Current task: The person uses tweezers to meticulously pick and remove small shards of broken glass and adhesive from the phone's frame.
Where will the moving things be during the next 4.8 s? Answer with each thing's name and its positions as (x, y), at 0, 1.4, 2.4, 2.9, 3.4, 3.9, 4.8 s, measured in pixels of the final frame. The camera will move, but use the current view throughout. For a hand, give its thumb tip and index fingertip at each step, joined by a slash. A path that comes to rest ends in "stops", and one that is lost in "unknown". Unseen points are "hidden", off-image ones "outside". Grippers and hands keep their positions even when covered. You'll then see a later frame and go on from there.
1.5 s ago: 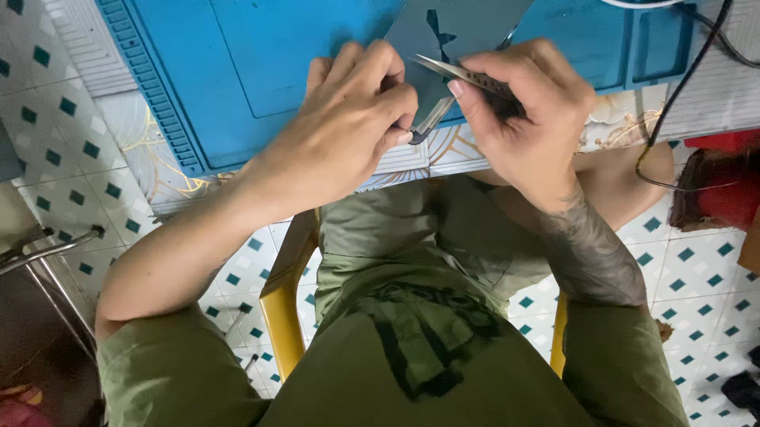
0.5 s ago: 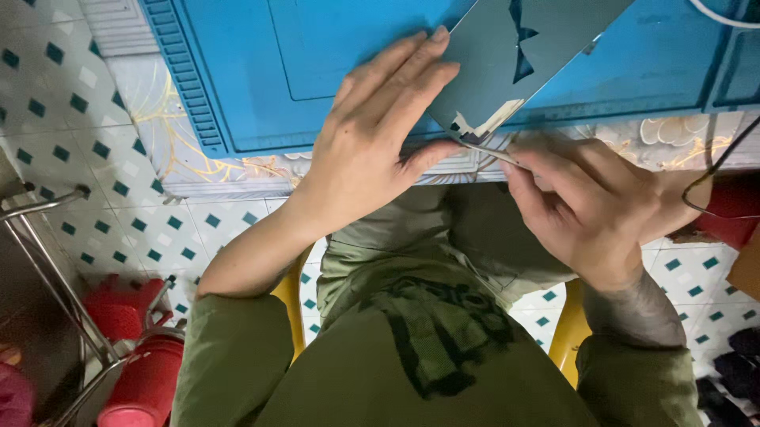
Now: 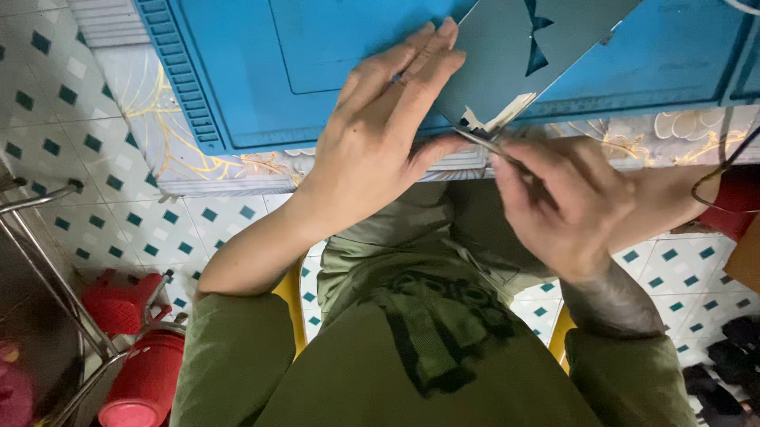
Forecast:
metal tweezers with dark grip: (503, 154) (507, 159) (503, 162) (503, 158) (521, 161) (508, 152) (566, 141)
left hand: (476, 135)/(457, 57) (477, 132)/(458, 60) (475, 134)/(450, 61) (471, 137)/(451, 62) (479, 133)/(467, 87) (477, 130)/(467, 85) (472, 125)/(467, 128)
right hand: (500, 155)/(514, 139) (505, 160)/(514, 162) (493, 160)/(503, 157) (499, 157)/(512, 146) (514, 159)/(526, 151) (503, 160)/(515, 163) (543, 141)/(610, 130)

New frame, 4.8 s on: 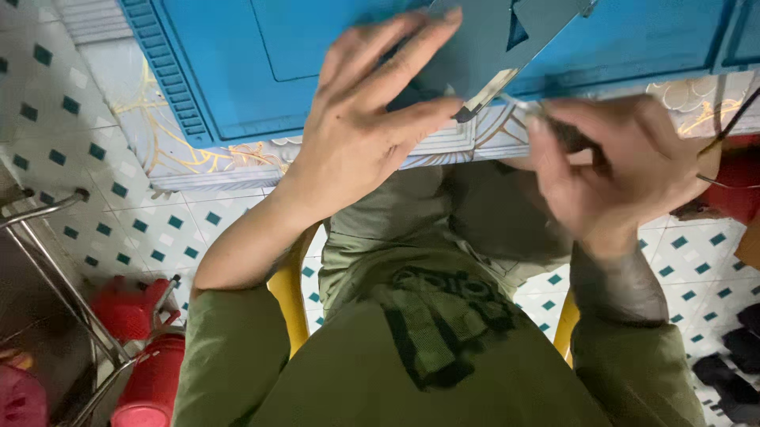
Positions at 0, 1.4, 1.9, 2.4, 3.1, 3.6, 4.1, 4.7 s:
smartphone with cracked gray-blue back: (520, 17) outside outside outside (510, 32) (439, 83) (493, 80) (530, 56)
metal tweezers with dark grip: (546, 116) (557, 31) (554, 32) (651, 42) (748, 27) (607, 24) (612, 66) outside
right hand: (524, 118)/(587, 100) (537, 42)/(558, 11) (532, 42)/(562, 19) (635, 39)/(654, 27) (732, 28)/outside (601, 29)/(611, 0) (526, 67)/outside (458, 48)/outside

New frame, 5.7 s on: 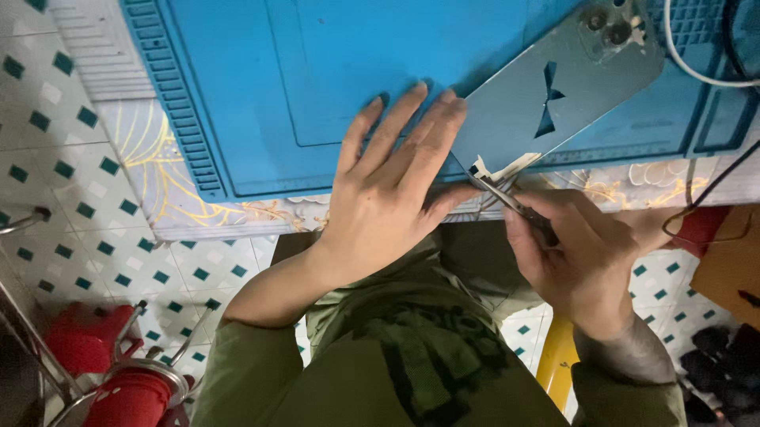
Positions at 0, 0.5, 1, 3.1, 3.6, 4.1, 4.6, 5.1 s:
smartphone with cracked gray-blue back: (553, 95) (550, 92) (548, 94) (608, 121) (566, 94) (557, 94) (559, 98) (554, 103)
metal tweezers with dark grip: (518, 206) (502, 202) (511, 203) (611, 191) (569, 201) (558, 201) (555, 199) (547, 204)
left hand: (489, 184)/(459, 110) (488, 177)/(449, 111) (486, 179)/(450, 112) (617, 122)/(609, 1) (510, 193)/(489, 108) (516, 186)/(484, 106) (517, 187)/(480, 106) (513, 181)/(475, 110)
right hand: (511, 209)/(517, 195) (498, 208)/(507, 193) (508, 207)/(514, 197) (607, 196)/(611, 178) (570, 208)/(572, 192) (552, 205)/(559, 191) (561, 202)/(560, 202) (548, 204)/(551, 199)

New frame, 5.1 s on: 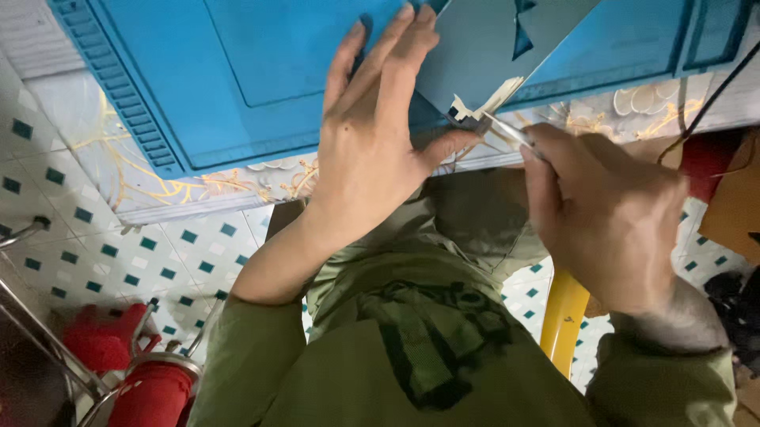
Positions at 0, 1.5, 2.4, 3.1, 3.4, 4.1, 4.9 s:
smartphone with cracked gray-blue back: (522, 24) (509, 37) (517, 29) (514, 30) (511, 36) (516, 40) (524, 10)
metal tweezers with dark grip: (527, 144) (520, 147) (503, 141) (500, 146) (500, 147) (499, 149) (547, 131)
left hand: (488, 123)/(433, 41) (494, 132)/(428, 41) (492, 124)/(434, 47) (485, 120)/(436, 49) (481, 118)/(432, 49) (477, 122)/(430, 45) (475, 137)/(439, 48)
right hand: (528, 143)/(531, 138) (514, 142)/(520, 147) (502, 141)/(502, 136) (505, 148)/(505, 148) (497, 151)/(503, 144) (497, 149)/(501, 140) (534, 135)/(547, 111)

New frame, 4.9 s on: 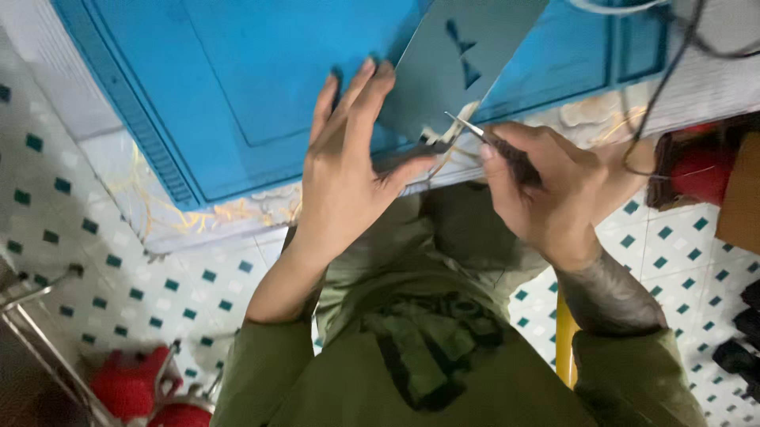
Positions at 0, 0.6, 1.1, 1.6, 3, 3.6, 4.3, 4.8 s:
smartphone with cracked gray-blue back: (465, 50) (457, 46) (440, 79) (466, 36) stops
metal tweezers with dark grip: (492, 142) outside outside outside hidden hidden hidden hidden
small clear dropper bottle with label: hidden hidden hidden hidden (467, 205) (499, 154) (511, 155) (489, 159)
small white bottle cap: hidden hidden hidden hidden (423, 186) (357, 130) stops
left hand: (439, 154)/(395, 85) (424, 134)/(396, 80) (427, 135)/(388, 68) (454, 153)/(407, 63) (429, 196)/(425, 163) (380, 116)/(359, 121) (384, 124)/(366, 122) (379, 132)/(364, 127)
right hand: (488, 148)/(497, 127) outside outside (424, 112)/(387, 45) (436, 218)/(461, 176) (472, 156)/(500, 133) (492, 171)/(514, 145) (468, 171)/(497, 140)

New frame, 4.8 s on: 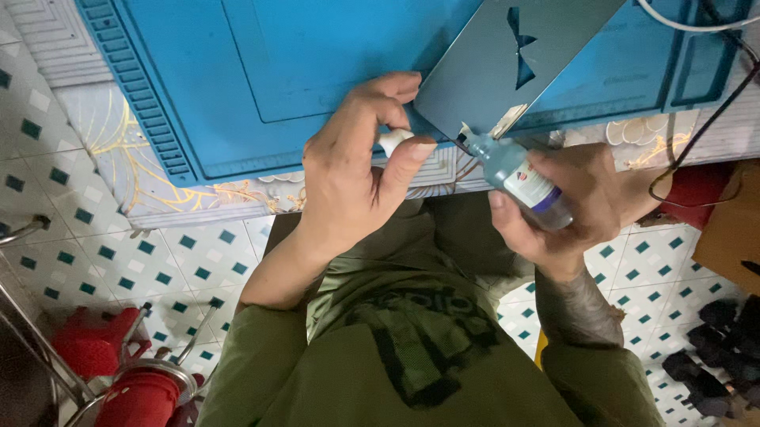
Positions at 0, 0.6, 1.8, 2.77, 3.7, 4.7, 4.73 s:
smartphone with cracked gray-blue back: (522, 45) (522, 45) (522, 45) (522, 45) (539, 23) (531, 39) (532, 39)
small clear dropper bottle with label: (522, 180) (567, 173) (479, 217) (480, 139) hidden hidden hidden
left hand: (421, 143)/(399, 131) (415, 147)/(396, 132) (462, 235)/(462, 200) (477, 119)/(463, 70) unknown
right hand: (498, 189)/(534, 161) (541, 192)/(588, 159) (442, 227)/(481, 202) (596, 260)/(546, 151) (564, 78)/outside (560, 93)/outside (560, 92)/outside

